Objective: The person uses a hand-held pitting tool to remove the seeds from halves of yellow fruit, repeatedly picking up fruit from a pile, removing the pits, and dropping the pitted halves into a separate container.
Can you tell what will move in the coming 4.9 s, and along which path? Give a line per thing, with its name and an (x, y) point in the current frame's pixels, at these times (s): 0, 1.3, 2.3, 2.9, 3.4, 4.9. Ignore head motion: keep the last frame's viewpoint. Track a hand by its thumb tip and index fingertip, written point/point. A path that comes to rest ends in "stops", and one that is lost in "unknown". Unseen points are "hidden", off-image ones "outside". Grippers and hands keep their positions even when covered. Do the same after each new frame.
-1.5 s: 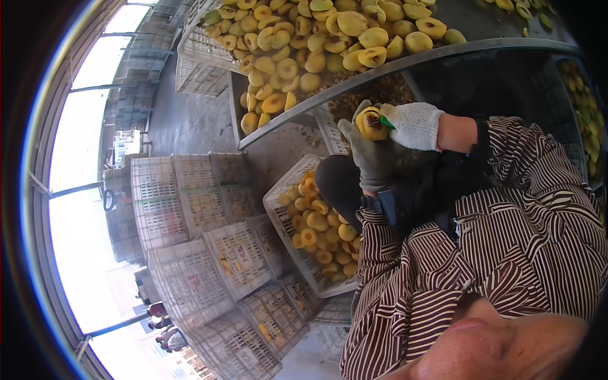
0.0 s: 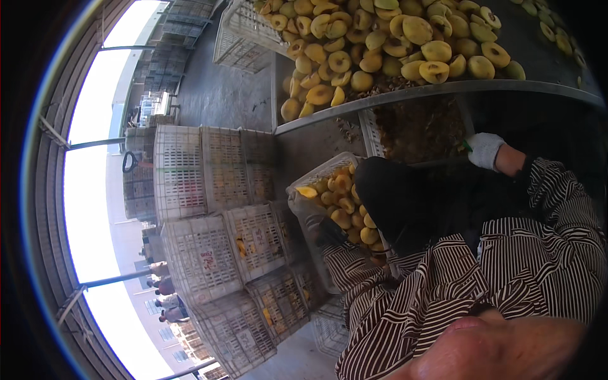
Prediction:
green-handled pitting tool: (466, 146) (454, 166) (458, 142) (456, 109) (452, 123) (439, 146)
yellow peach half: hidden hidden (372, 56) (428, 119) (427, 122) (429, 133)
left hand: (313, 176)/(296, 177) (310, 68)/(297, 67) (386, 66)/(372, 48) (442, 127)/(431, 103) (442, 135)/(423, 114) (409, 123)/(423, 119)
right hand: (472, 153)/(474, 148) (461, 172)/(460, 163) (457, 150)/(458, 139) (445, 121)/(451, 111) (445, 132)/(448, 136) (439, 164)/(445, 168)

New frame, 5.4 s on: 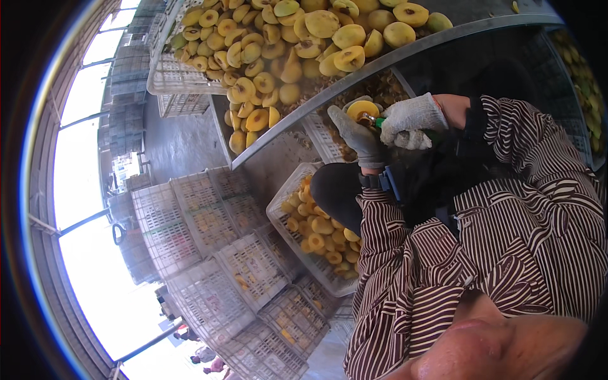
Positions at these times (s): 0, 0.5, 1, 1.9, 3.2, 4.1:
green-handled pitting tool: (378, 122) (385, 125) (362, 121) (373, 115) (378, 131) (368, 105)
yellow peach half: (362, 113) (327, 113) (340, 112) (340, 115) (359, 127) (354, 119)
left hand: (354, 111)/(339, 104) (329, 113)/(331, 106) (352, 122)/(326, 109) (350, 113)/(336, 101) (336, 119)/(342, 104) (349, 108)/(344, 94)
right hand: (388, 141)/(395, 144) (394, 131)/(389, 125) (371, 131)/(368, 117) (371, 131)/(379, 128) (382, 141)/(379, 128) (363, 115)/(368, 105)

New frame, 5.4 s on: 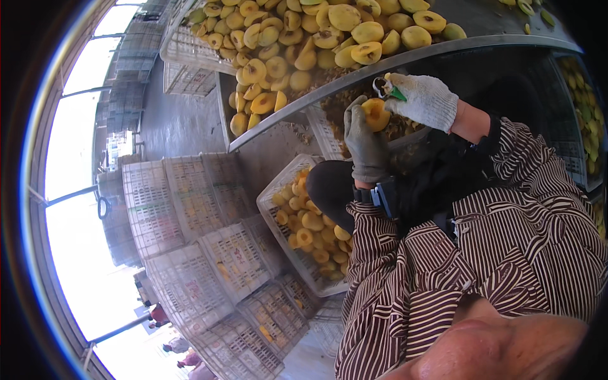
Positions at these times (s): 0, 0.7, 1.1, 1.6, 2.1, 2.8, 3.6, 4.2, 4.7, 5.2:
green-handled pitting tool: (396, 93) (402, 71) (427, 104) (431, 138) (436, 147) (433, 149) (411, 109) (405, 119) (410, 128) (411, 131)
yellow peach half: (374, 115) (361, 129) hidden hidden hidden hidden hidden hidden hidden hidden
left hand: (380, 120)/(369, 100) (346, 128)/(346, 124) (330, 244)/(324, 245) (254, 88)/(254, 94) (289, 66)/(281, 59) (303, 65)/(291, 62) (375, 112)/(391, 97) (401, 110)/(379, 99) (372, 111)/(380, 100) (372, 95)/(401, 98)
right hand: (394, 102)/(400, 87) (394, 83)/(390, 87) (422, 119)/(426, 109) (431, 149)/(431, 134) (437, 156)/(438, 142) (438, 157)/(437, 146) (417, 119)/(418, 104) (412, 131)/(409, 119) (415, 148)/(418, 152) (417, 153)/(423, 158)

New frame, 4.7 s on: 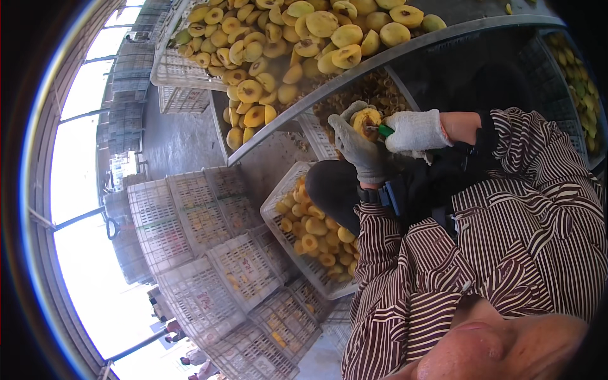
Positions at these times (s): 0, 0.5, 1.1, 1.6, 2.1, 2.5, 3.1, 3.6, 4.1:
green-handled pitting tool: (385, 130) (385, 133) (407, 95) (428, 102) (436, 108) (417, 128) (422, 141) (421, 156) (415, 143)
yellow peach half: (367, 123) (374, 118) (279, 271) hidden hidden hidden hidden hidden hidden
left hand: (345, 119)/(354, 108) (344, 104)/(374, 103) (279, 268)/(279, 260) (349, 261)/(345, 265) (346, 262)/(341, 265) (306, 220)/(301, 218) (284, 70)/(278, 74) (298, 81)/(298, 72) (296, 71)/(285, 69)
right hand: (391, 148)/(396, 151) (393, 152)/(400, 157) (409, 102)/(405, 95) (430, 108)/(423, 101) (436, 116)/(430, 108) (422, 137)/(420, 124) (424, 147)/(425, 137) (426, 162)/(424, 151) (417, 150)/(413, 137)

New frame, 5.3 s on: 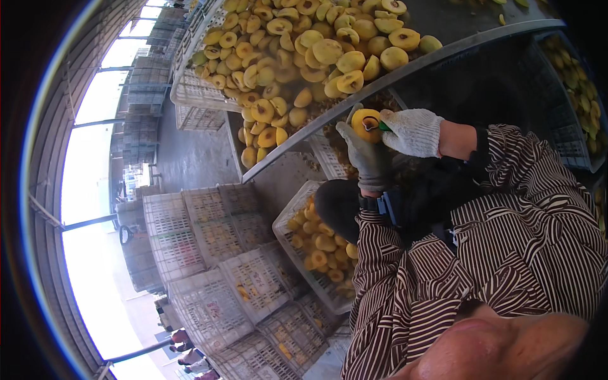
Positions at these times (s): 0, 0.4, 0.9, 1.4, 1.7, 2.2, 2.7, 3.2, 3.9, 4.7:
green-handled pitting tool: (383, 125) (383, 134) (385, 146) (416, 122) (426, 125) (435, 132) (429, 142) (419, 150) (397, 156) (381, 127)
yellow peach half: (368, 124) (369, 129) (371, 128) (303, 272) hidden hidden hidden hidden hidden hidden
yellow peach half: hidden hidden hidden hidden hidden hidden hidden hidden (297, 96) (356, 129)
left hand: (380, 122)/(355, 111) (358, 124)/(364, 114) (356, 122)/(369, 113) (308, 269)/(298, 265) (370, 277)/(362, 275) (390, 261)/(384, 264) (382, 257)/(377, 252) (281, 123)/(288, 135) (297, 100)/(299, 98) (374, 135)/(350, 121)
right hand: (386, 138)/(386, 124) (388, 144)/(387, 129) (384, 153)/(396, 164) (413, 130)/(413, 123) (423, 134)/(426, 129) (435, 142)/(435, 134) (432, 152)/(432, 141) (420, 160)/(420, 145) (400, 162)/(394, 145) (388, 139)/(389, 129)

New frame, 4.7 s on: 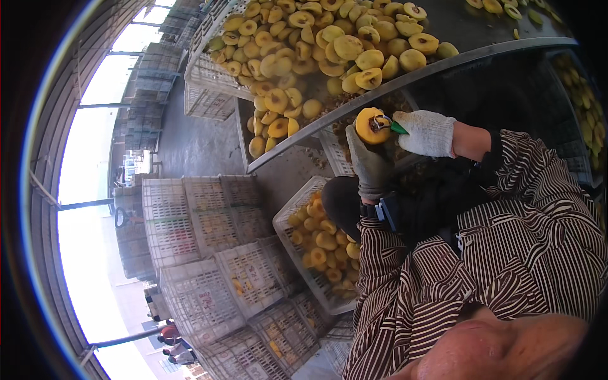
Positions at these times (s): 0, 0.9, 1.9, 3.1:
green-handled pitting tool: (396, 126) (394, 135) (401, 136) (444, 140)
yellow peach half: (372, 125) (378, 130) (353, 134) hidden
left hand: (390, 133)/(367, 116) (384, 127)/(366, 121) (328, 137)/(345, 121) (383, 269)/(370, 271)
right hand: (403, 138)/(404, 129) (397, 143)/(394, 132) (404, 147)/(403, 143) (445, 147)/(442, 139)

